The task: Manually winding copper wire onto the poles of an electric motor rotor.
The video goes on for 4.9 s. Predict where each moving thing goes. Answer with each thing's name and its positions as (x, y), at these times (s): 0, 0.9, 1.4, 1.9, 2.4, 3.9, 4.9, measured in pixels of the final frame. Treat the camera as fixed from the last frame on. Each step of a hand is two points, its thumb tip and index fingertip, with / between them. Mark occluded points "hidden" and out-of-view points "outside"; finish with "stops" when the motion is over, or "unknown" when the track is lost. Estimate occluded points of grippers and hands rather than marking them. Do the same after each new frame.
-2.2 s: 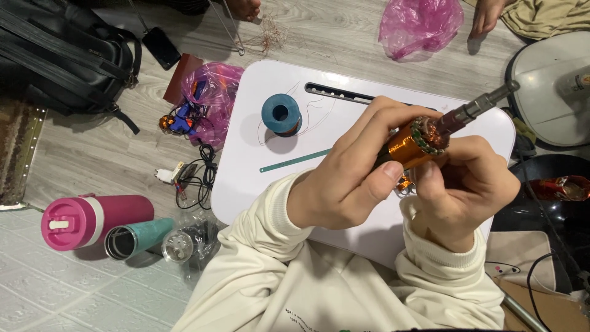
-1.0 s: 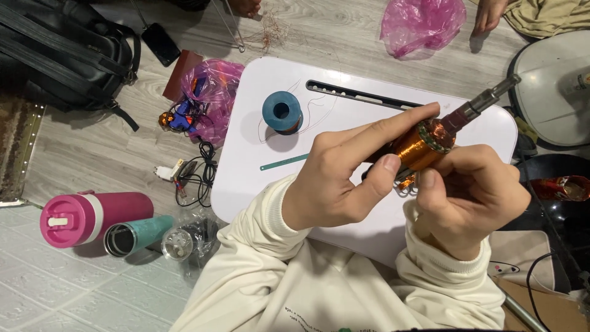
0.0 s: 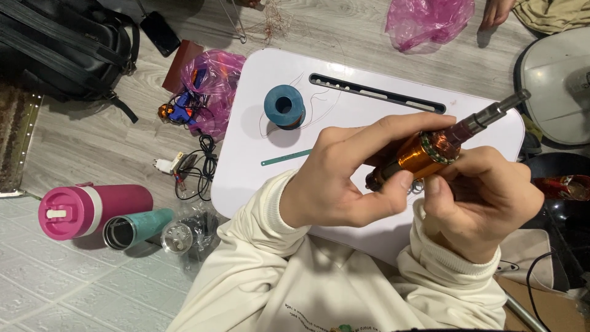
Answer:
copper-wound motor rotor: (433, 151) (435, 154) (439, 159) (450, 163) (446, 168) (445, 170) (433, 152)
left hand: (401, 182)/(441, 123) (398, 187)/(439, 127) (392, 191)/(441, 130) (408, 202)/(458, 135) (412, 195)/(454, 137) (412, 199)/(451, 144) (410, 184)/(446, 119)
right hand: (430, 182)/(444, 173) (432, 183)/(444, 168) (436, 188)/(447, 175) (441, 190)/(452, 174) (433, 192)/(445, 170) (430, 187)/(444, 166) (425, 183)/(439, 180)

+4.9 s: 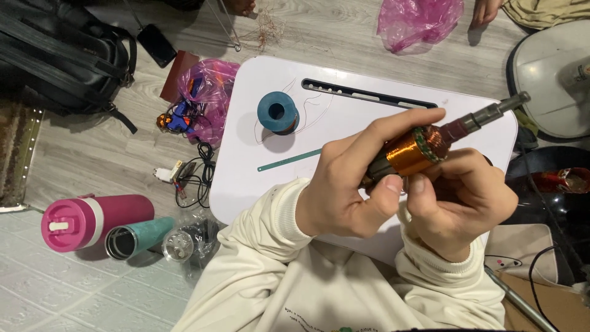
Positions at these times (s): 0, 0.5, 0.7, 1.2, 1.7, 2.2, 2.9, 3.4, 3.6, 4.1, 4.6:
copper-wound motor rotor: (421, 149) (420, 139) (419, 135) (417, 129) (412, 135) (414, 135) (415, 129) (413, 133) (410, 133) (412, 133) (416, 128)
left hand: (397, 182)/(429, 117) (404, 178)/(433, 110) (407, 172)/(433, 105) (400, 162)/(432, 98) (398, 164)/(431, 109) (399, 171)/(433, 112) (392, 152)/(431, 97) (401, 170)/(431, 106) (404, 170)/(428, 107) (401, 169)/(431, 108) (390, 150)/(426, 86)
right hand: (418, 181)/(431, 178) (412, 170)/(425, 168) (412, 164)/(424, 162) (412, 162)/(422, 161) (405, 165)/(418, 165) (407, 166)/(420, 162) (408, 159)/(421, 159) (406, 164)/(419, 162) (405, 162)/(416, 163) (404, 165)/(416, 163) (409, 156)/(420, 159)

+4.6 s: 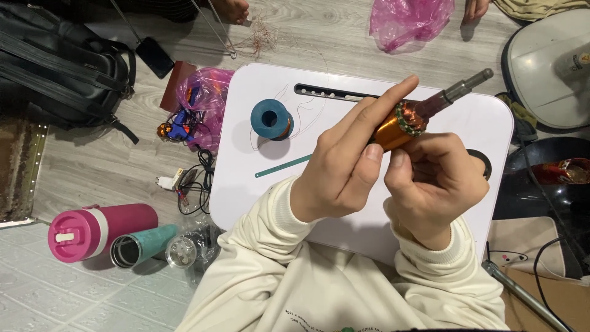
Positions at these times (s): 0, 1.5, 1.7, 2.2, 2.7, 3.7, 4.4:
copper-wound motor rotor: (403, 125) (402, 134) (401, 134) (399, 135) (399, 138) stops
left hand: (377, 148)/(407, 84) (383, 164)/(412, 109) (386, 164)/(413, 108) (368, 158)/(409, 108) (373, 159)/(409, 113) (373, 161)/(412, 117) (378, 173)/(408, 115)
right hand: (399, 154)/(410, 156) (398, 163)/(410, 160) (395, 163)/(409, 161) (398, 165)/(408, 162) stops

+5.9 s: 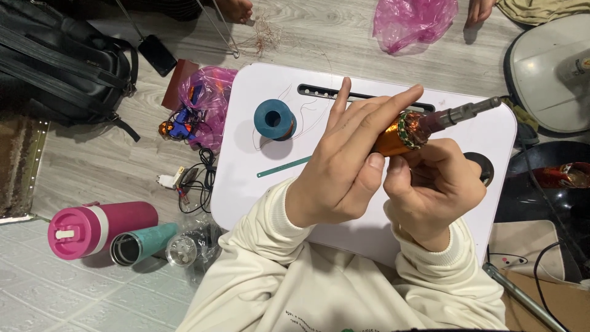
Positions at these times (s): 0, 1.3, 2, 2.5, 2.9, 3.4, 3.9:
left hand: (380, 157)/(410, 95) (383, 165)/(415, 105) (376, 154)/(413, 107) (377, 163)/(413, 112) (381, 174)/(416, 110) (386, 173)/(412, 114) (389, 168)/(409, 112)
right hand: (399, 161)/(410, 153) (403, 164)/(417, 162) (402, 167)/(418, 163) (402, 171)/(416, 163) (404, 169)/(418, 159) (397, 169)/(409, 165) (392, 166)/(405, 164)

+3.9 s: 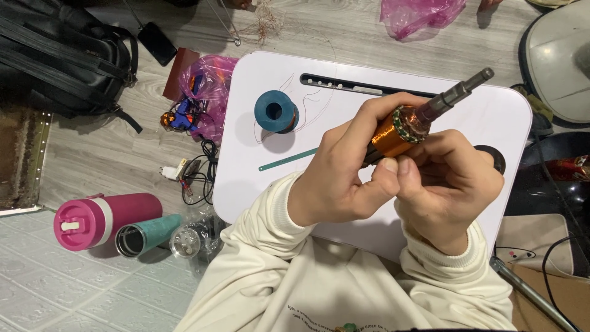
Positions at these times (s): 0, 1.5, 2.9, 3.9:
left hand: (395, 165)/(417, 104) (381, 154)/(419, 105) (376, 164)/(413, 97) (378, 158)/(418, 97)
right hand: (399, 161)/(412, 159) (407, 163)/(416, 151) (414, 164)/(422, 158) (404, 155)/(413, 145)

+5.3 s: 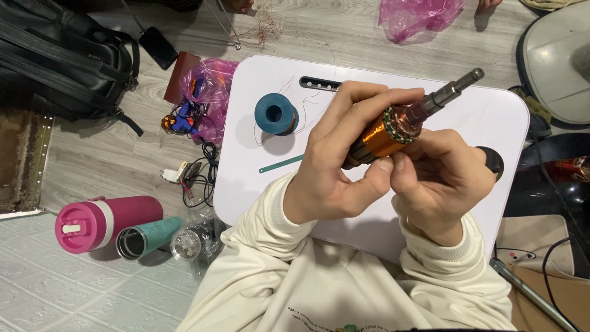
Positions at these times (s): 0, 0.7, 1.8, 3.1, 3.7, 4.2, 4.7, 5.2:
copper-wound motor rotor: (395, 128) (408, 123) (401, 127) (399, 130) (400, 135) (399, 132) (395, 136) (409, 128)
left hand: (390, 166)/(411, 96) (385, 156)/(410, 87) (380, 153)/(416, 95) (372, 161)/(413, 99) (374, 161)/(411, 107) (379, 168)/(414, 105) (384, 172)/(412, 106) (383, 150)/(414, 94)
right hand: (397, 156)/(406, 138) (401, 151)/(413, 155) (398, 159)/(411, 160) (398, 160)/(409, 161) (398, 163)/(410, 161) (397, 163)/(407, 156) (400, 158)/(406, 150) (403, 158)/(416, 157)

